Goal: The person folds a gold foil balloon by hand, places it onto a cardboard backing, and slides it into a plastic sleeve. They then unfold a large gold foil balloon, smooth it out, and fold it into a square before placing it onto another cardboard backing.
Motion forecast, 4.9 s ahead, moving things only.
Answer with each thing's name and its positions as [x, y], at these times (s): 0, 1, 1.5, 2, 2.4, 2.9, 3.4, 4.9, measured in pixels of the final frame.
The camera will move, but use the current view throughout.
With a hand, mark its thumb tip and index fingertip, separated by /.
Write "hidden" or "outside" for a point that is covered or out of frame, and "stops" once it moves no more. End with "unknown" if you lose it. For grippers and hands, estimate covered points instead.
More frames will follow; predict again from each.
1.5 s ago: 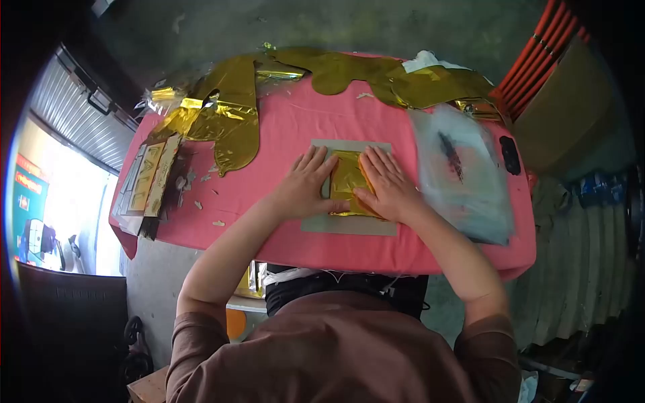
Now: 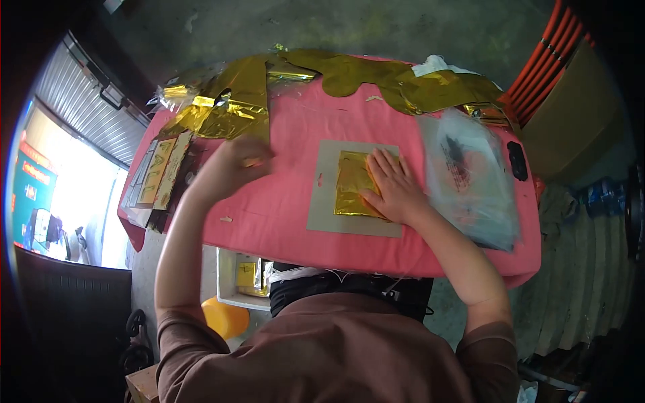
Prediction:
clear plastic sleeve: [242, 176] [262, 175] [256, 188] [263, 183] [264, 179] [264, 179] [264, 179] [271, 180]
left hand: [266, 170]/[266, 164] [321, 204]/[322, 161] [303, 195]/[301, 176] [312, 188]/[311, 175] [319, 171]/[321, 157] [348, 156]/[345, 156] [307, 169]/[305, 155] [317, 176]/[306, 173]
right hand: [363, 191]/[373, 155] [365, 190]/[372, 154] [364, 190]/[372, 155] [365, 190]/[373, 154] [363, 192]/[377, 149] [359, 204]/[377, 145] stops

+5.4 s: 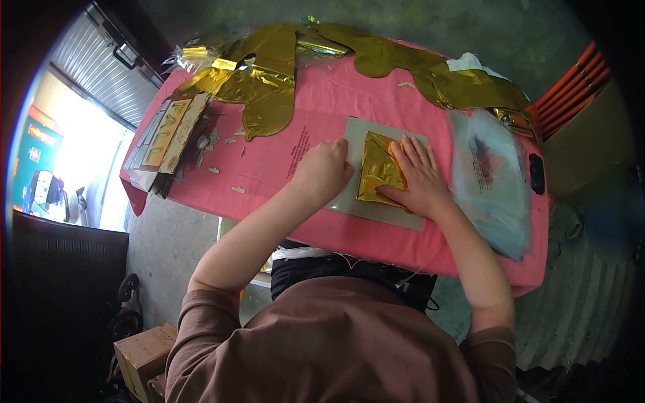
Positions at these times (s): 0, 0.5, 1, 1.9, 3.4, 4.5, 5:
folded gold foil balloon: [384, 170] [382, 169] [384, 171] [392, 175] [388, 177] [343, 173] [334, 170]
grey cardboard backing: [380, 173] [380, 173] [380, 173] [380, 173] [378, 174] [333, 171] [327, 171]
clear plastic sleeve: [296, 158] [309, 154] [308, 153] [314, 158] [321, 161] [312, 167] [322, 169]
left hand: [346, 162]/[339, 157] [357, 160]/[355, 148] [358, 143]/[351, 142] [365, 158]/[361, 151] [381, 186]/[371, 139] [360, 189]/[364, 151] [364, 193]/[363, 152]

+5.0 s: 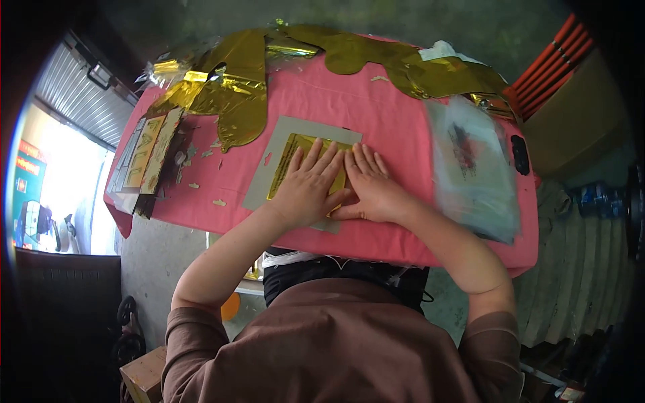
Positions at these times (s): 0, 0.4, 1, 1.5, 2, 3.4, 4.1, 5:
right hand: [334, 217]/[350, 151] [455, 149]/[457, 153] [472, 143]/[472, 139] [378, 164]/[380, 158] [366, 157]/[372, 154] [368, 159]/[369, 156] [360, 195]/[362, 188] [346, 194]/[355, 191]

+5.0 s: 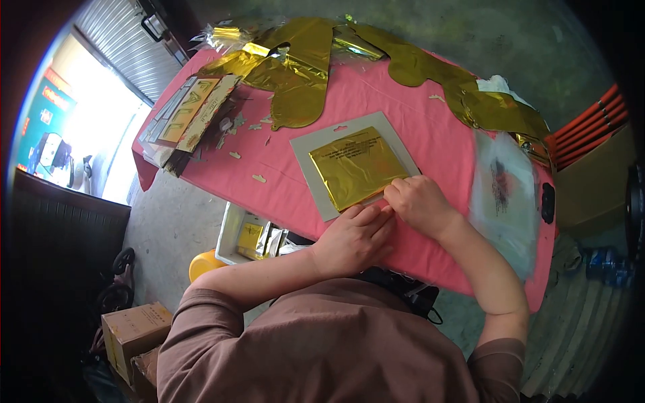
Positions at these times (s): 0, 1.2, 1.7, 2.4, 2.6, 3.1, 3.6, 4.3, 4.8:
folded gold foil balloon: [358, 167] [356, 170] [356, 169] [358, 165] [360, 165] [358, 165] [358, 165] [362, 168] [353, 181]
grey cardboard backing: [355, 164] [354, 167] [355, 165] [357, 161] [359, 162] [358, 162] [357, 162] [361, 165] [354, 177]
clear plastic sleeve: [355, 164] [354, 167] [355, 165] [357, 161] [359, 162] [358, 162] [357, 162] [361, 165] [354, 177]
left hand: [385, 250]/[396, 221] [347, 253]/[361, 233] [347, 256]/[362, 231] [371, 188]/[384, 165] [373, 193]/[385, 171] [370, 187]/[383, 173] [373, 195]/[384, 172] [370, 201]/[386, 176] [322, 241]/[328, 225]
right hand: [388, 200]/[397, 200] [362, 211]/[375, 214] [364, 208]/[371, 208] [423, 196]/[428, 193] [416, 202]/[420, 196] [394, 208]/[399, 203] [391, 213]/[391, 206] [467, 276]/[473, 271] [437, 233]/[435, 220]

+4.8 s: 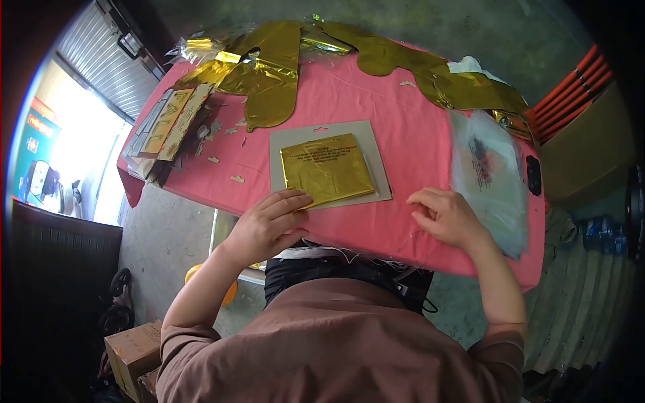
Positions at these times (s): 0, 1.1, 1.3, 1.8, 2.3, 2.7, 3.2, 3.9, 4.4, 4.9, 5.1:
folded gold foil balloon: [326, 170] [320, 169] [319, 169] [318, 169] [317, 165] [317, 171] [310, 140] [313, 150] [318, 155] stops
grey cardboard backing: [328, 166] [320, 165] [320, 164] [317, 164] [314, 161] [315, 167] [308, 123] [319, 136] [325, 142] stops
clear plastic sleeve: [328, 166] [320, 165] [320, 164] [317, 164] [314, 161] [315, 167] [308, 123] [319, 136] [325, 142] stops
left hand: [303, 233]/[306, 216] [291, 206]/[289, 201] [290, 204]/[289, 201] [285, 203]/[281, 198] [281, 148]/[280, 141] [304, 124]/[302, 116] [317, 90]/[311, 94] [333, 108]/[326, 102] [348, 128]/[344, 116] [361, 141]/[355, 127] [363, 137]/[355, 124]
right hand: [419, 213]/[415, 200] [392, 185]/[395, 184] [391, 185]/[393, 185] [382, 177]/[388, 177] [379, 171]/[382, 166] [382, 170]/[382, 163] [395, 156]/[389, 148] [373, 159]/[367, 155] [370, 164]/[364, 153] [364, 170]/[357, 161] [365, 171]/[358, 167]

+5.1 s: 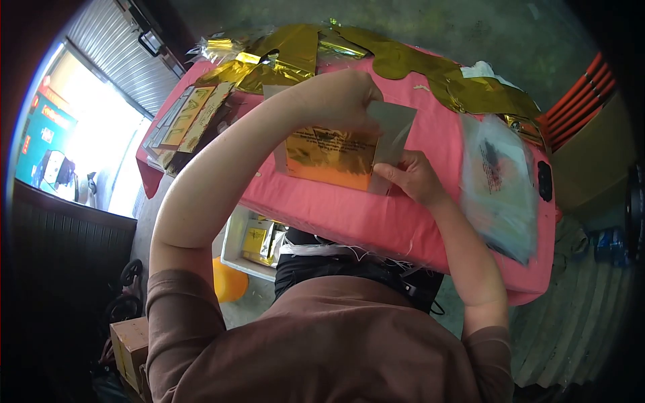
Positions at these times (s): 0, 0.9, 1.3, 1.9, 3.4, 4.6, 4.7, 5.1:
folded gold foil balloon: [331, 156] [345, 136] [349, 129] [261, 145] hidden hidden hidden hidden
grey cardboard backing: [338, 142] [346, 124] [352, 117] [265, 130] hidden hidden hidden hidden
clear plastic sleeve: [338, 142] [346, 124] [352, 117] [265, 130] hidden hidden hidden hidden
large gold foil letter balloon: [282, 58] [282, 58] [282, 58] [282, 58] [282, 58] [261, 65] [262, 66] [251, 37]
left hand: [375, 135]/[368, 123] [301, 146]/[305, 149] [298, 160]/[304, 169] [216, 173]/[226, 159] [258, 231]/[261, 226] [276, 107]/[270, 115] [273, 105]/[268, 114] outside
right hand: [377, 169]/[370, 165] [392, 152]/[385, 148] [392, 151]/[387, 153] [335, 196]/[326, 194] [348, 178]/[341, 178] [309, 118]/[308, 106] [302, 112]/[301, 96] [291, 125]/[295, 101]

